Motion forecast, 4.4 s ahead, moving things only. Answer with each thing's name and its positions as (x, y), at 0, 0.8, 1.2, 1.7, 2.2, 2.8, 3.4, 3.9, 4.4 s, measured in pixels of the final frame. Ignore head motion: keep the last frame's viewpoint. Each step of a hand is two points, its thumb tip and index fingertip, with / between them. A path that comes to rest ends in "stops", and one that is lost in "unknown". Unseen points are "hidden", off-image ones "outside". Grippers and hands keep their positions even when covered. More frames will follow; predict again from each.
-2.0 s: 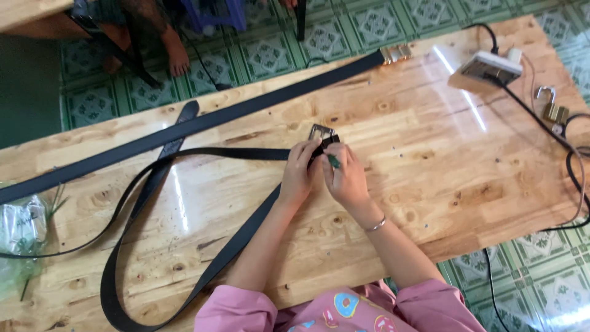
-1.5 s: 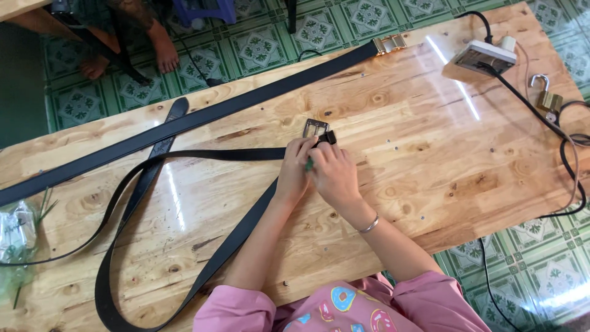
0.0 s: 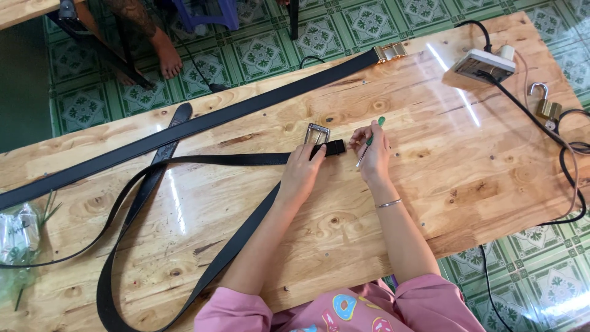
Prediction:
green-handled screwdriver: (371, 140) (372, 129) (382, 120) (373, 122) (357, 127) (353, 126) stops
black belt with silver pin buckle: (129, 329) (129, 329) outside outside (149, 331) (156, 329) (149, 328) (147, 330) outside
black belt with black ratchet buckle: (129, 185) (123, 199) stops
left hand: (325, 157)/(325, 148) (318, 114)/(317, 107) (330, 140)/(312, 122) (335, 154)/(317, 130) (335, 155)/(323, 130) (335, 154)/(324, 129) (330, 156)/(326, 137) (329, 159)/(328, 139) (333, 159)/(330, 142)
right hand: (374, 121)/(368, 138) (371, 115)/(369, 130) (389, 107)/(374, 123) (384, 110)/(367, 120) (360, 121)/(350, 123) (350, 120)/(344, 124) stops

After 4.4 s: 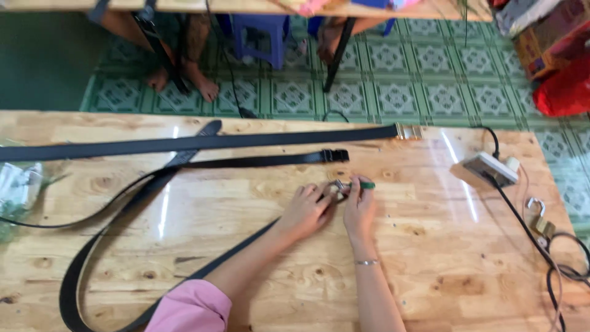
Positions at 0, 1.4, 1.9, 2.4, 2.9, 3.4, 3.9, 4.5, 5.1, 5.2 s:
green-handled screwdriver: (360, 185) (384, 188) (380, 185) (379, 183) (379, 189) (375, 190) (376, 187) (374, 188) (371, 186) (367, 185)
black belt with silver pin buckle: (81, 327) (54, 326) (54, 326) (54, 326) (54, 326) outside outside outside (31, 321) (40, 316)
right hand: (358, 181)/(354, 179) (393, 186)/(383, 185) (389, 184)/(381, 182) (384, 181)/(379, 180) (386, 188)/(376, 185) (382, 187)/(372, 185) (384, 183)/(376, 181) (381, 184)/(371, 183) (378, 181)/(367, 182) (375, 181)/(365, 182)

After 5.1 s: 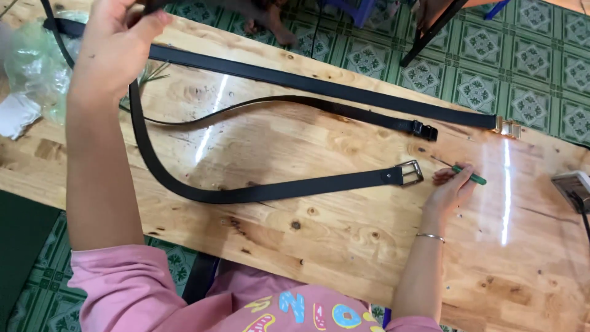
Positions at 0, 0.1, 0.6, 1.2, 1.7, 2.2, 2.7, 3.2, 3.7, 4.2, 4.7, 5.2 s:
green-handled screwdriver: (461, 172) (458, 170) (457, 170) (460, 173) (469, 178) (475, 179) (454, 174) (458, 177) (449, 178) (444, 179) (475, 195) (453, 179)
black belt with silver pin buckle: (184, 191) (181, 191) (173, 199) (172, 202) (213, 218) (206, 195) (221, 177) (213, 174) (199, 187) (188, 192) stops
left hand: (166, 15)/outside (167, 30)/(181, 1) (169, 76)/(182, 60) (175, 76)/(168, 48) (439, 225)/(458, 198) (408, 192)/(402, 170) (408, 183)/(408, 166) (411, 187)/(404, 164) (406, 193)/(410, 174) (397, 190)/(404, 178) stops
right hand: (473, 169)/(458, 167) (470, 168)/(455, 166) (469, 168)/(454, 166) (467, 171)/(458, 168) (474, 173)/(468, 169) (473, 174)/(479, 174) (452, 168)/(450, 166) (456, 172)/(449, 170) (445, 172)/(446, 171) (440, 174)/(441, 171) (477, 190)/(473, 187) (449, 171)/(464, 168)

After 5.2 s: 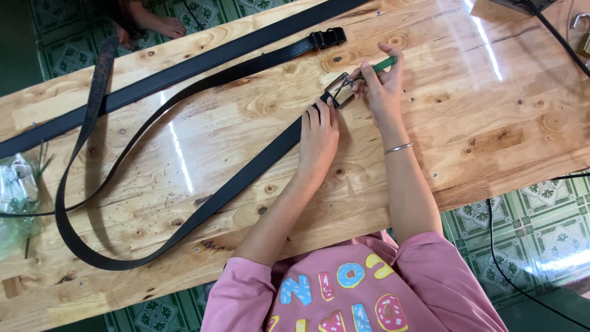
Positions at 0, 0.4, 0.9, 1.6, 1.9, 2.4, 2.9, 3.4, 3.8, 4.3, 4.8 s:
green-handled screwdriver: (374, 69) (374, 70) (378, 69) (378, 75) (372, 77) (373, 73) (378, 70) (387, 70) (385, 70) (383, 71) (344, 90)
left hand: (328, 119)/(329, 98) (328, 121)/(329, 98) (329, 121)/(331, 97) (327, 121)/(329, 100) (328, 121)/(329, 100) (326, 122)/(329, 100) (325, 122)/(329, 100) (327, 123)/(330, 100) (327, 121)/(328, 99) (326, 122)/(329, 101) (314, 118)/(305, 106)
right hand: (365, 64)/(379, 50) (364, 62)/(379, 57) (372, 60)/(383, 53) (370, 69)/(383, 56) (367, 70)/(379, 58) (371, 64)/(382, 54) (376, 62)/(387, 52) (387, 59)/(400, 49) (383, 60)/(394, 55) (380, 63)/(390, 54) (342, 82)/(342, 77)

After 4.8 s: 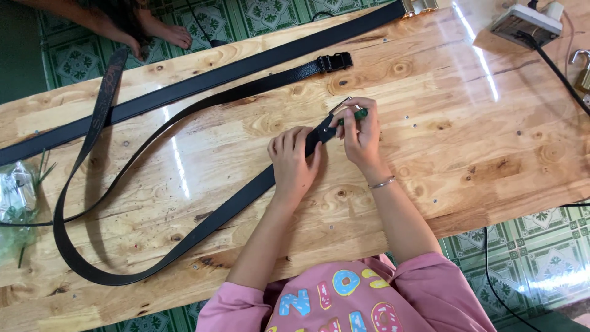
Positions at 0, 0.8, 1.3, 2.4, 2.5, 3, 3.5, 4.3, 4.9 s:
green-handled screwdriver: (350, 117) (343, 115) (334, 117) (336, 123) (338, 122) (339, 119) (337, 121) (334, 119) (335, 117)
black belt with silver pin buckle: (111, 279) (106, 278) (107, 279) (88, 294) stops
left hand: (320, 142)/(311, 130) (319, 143)/(314, 132) (318, 144)/(314, 134) (327, 323)/(353, 327) (305, 325)/(338, 331) (310, 328)/(314, 331) outside outside/(315, 328) outside/(329, 319)
right hand: (349, 110)/(349, 104) (337, 113)/(335, 91) (321, 119)/(334, 107) (328, 119)/(332, 109) (328, 116)/(336, 107) (326, 115)/(337, 110) (326, 117)/(338, 113) (330, 120)/(333, 110) (332, 118)/(334, 107)

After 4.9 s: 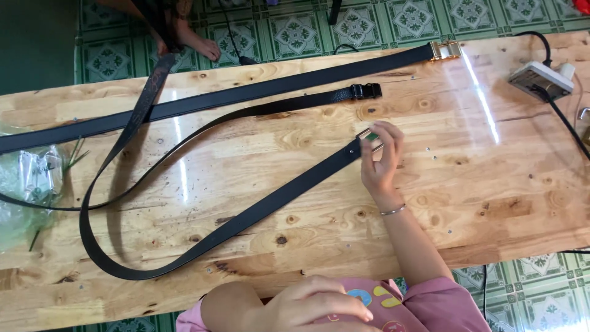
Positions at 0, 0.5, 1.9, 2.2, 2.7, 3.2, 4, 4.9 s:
left hand: outside/(368, 324) outside (332, 152)/(330, 132) stops
right hand: (367, 138)/(371, 129) (357, 143)/(369, 135) (360, 135)/(377, 130) (358, 136)/(373, 134) (354, 140)/(369, 136) (364, 134)/(375, 136) (357, 138)/(368, 132) (363, 137)/(373, 132)

